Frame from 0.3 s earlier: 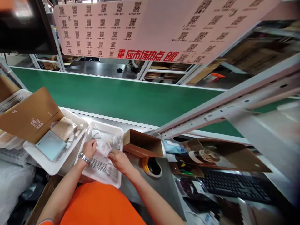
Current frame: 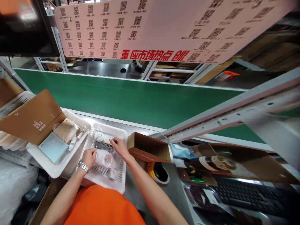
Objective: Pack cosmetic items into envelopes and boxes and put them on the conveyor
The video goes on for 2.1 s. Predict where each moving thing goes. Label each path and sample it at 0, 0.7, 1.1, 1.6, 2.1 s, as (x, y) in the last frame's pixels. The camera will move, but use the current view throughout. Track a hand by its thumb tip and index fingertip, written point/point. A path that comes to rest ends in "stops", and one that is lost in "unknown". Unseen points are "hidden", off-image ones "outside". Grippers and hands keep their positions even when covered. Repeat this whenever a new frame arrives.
bubble wrap bag with cosmetics: (105, 159) (106, 160) (107, 161) (107, 159) (117, 153)
round pink-white cosmetic jar: (99, 136) (113, 137) (110, 159) hidden hidden
left hand: (96, 151)/(99, 150) (100, 151)/(103, 152) (105, 151)/(107, 155) (106, 146)/(106, 152) unknown
right hand: (109, 140)/(110, 144) (110, 141)/(113, 133) (114, 161)/(110, 152) (109, 162)/(108, 154) (119, 156)/(115, 151)

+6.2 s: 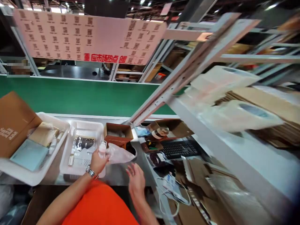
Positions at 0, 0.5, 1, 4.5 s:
bubble wrap bag with cosmetics: (115, 154) (105, 158) (107, 158) (119, 136)
left hand: (111, 154)/(106, 152) (109, 163)/(107, 158) (106, 170)/(104, 155) (115, 133)/(118, 137)
right hand: (136, 163)/(135, 163) (106, 166)/(106, 163) (116, 157)/(112, 159) (121, 133)/(118, 133)

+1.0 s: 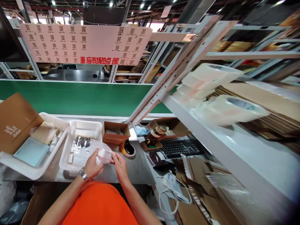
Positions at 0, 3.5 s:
bubble wrap bag with cosmetics: (104, 154) (116, 133)
left hand: (103, 165)/(102, 151) (112, 130)/(115, 134)
right hand: (113, 152)/(110, 155) (116, 129)/(114, 130)

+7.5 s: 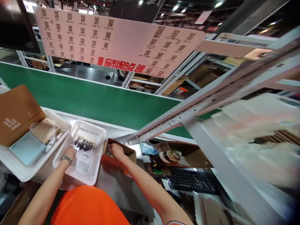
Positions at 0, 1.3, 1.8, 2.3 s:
Sbeauty printed card: (83, 151) (85, 146) (83, 158) (80, 164)
small cosmetic bottle: (71, 156) (109, 147) stops
left hand: (76, 151)/(74, 151) (83, 142)/(84, 141) (78, 157)/(81, 152) (71, 159)/(63, 144)

